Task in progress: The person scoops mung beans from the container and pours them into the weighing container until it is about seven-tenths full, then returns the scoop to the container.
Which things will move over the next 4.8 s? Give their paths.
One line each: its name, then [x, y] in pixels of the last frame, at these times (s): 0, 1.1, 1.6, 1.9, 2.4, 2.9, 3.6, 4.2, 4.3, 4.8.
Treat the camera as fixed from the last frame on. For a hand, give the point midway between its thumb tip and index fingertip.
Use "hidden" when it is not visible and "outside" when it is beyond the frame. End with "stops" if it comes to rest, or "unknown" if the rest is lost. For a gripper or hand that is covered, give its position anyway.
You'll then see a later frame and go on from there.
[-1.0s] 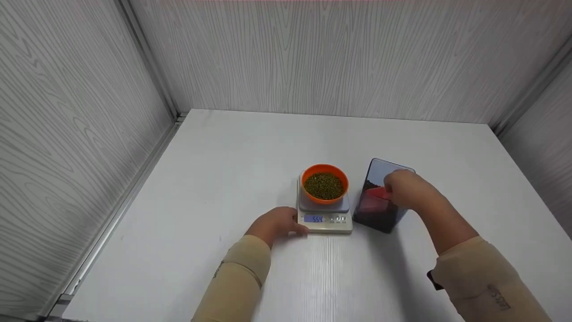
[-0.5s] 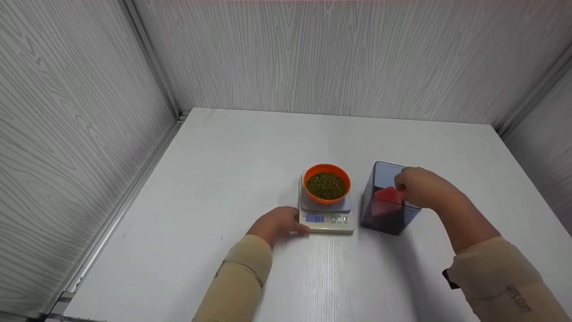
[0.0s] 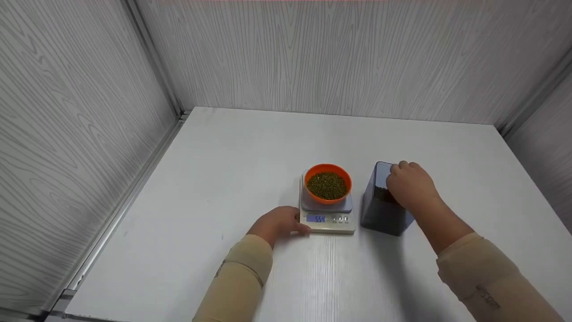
right hand: [399, 183] [394, 194] [386, 195] [386, 194] [385, 195] [391, 191] [404, 190] [411, 191] stops

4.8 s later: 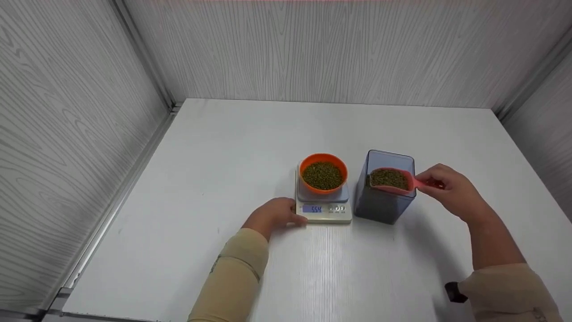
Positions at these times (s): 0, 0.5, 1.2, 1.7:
red plastic scoop: [392, 181] [390, 171] [346, 165] [336, 162]
right hand: [411, 179] [407, 170] [361, 162] [351, 157]

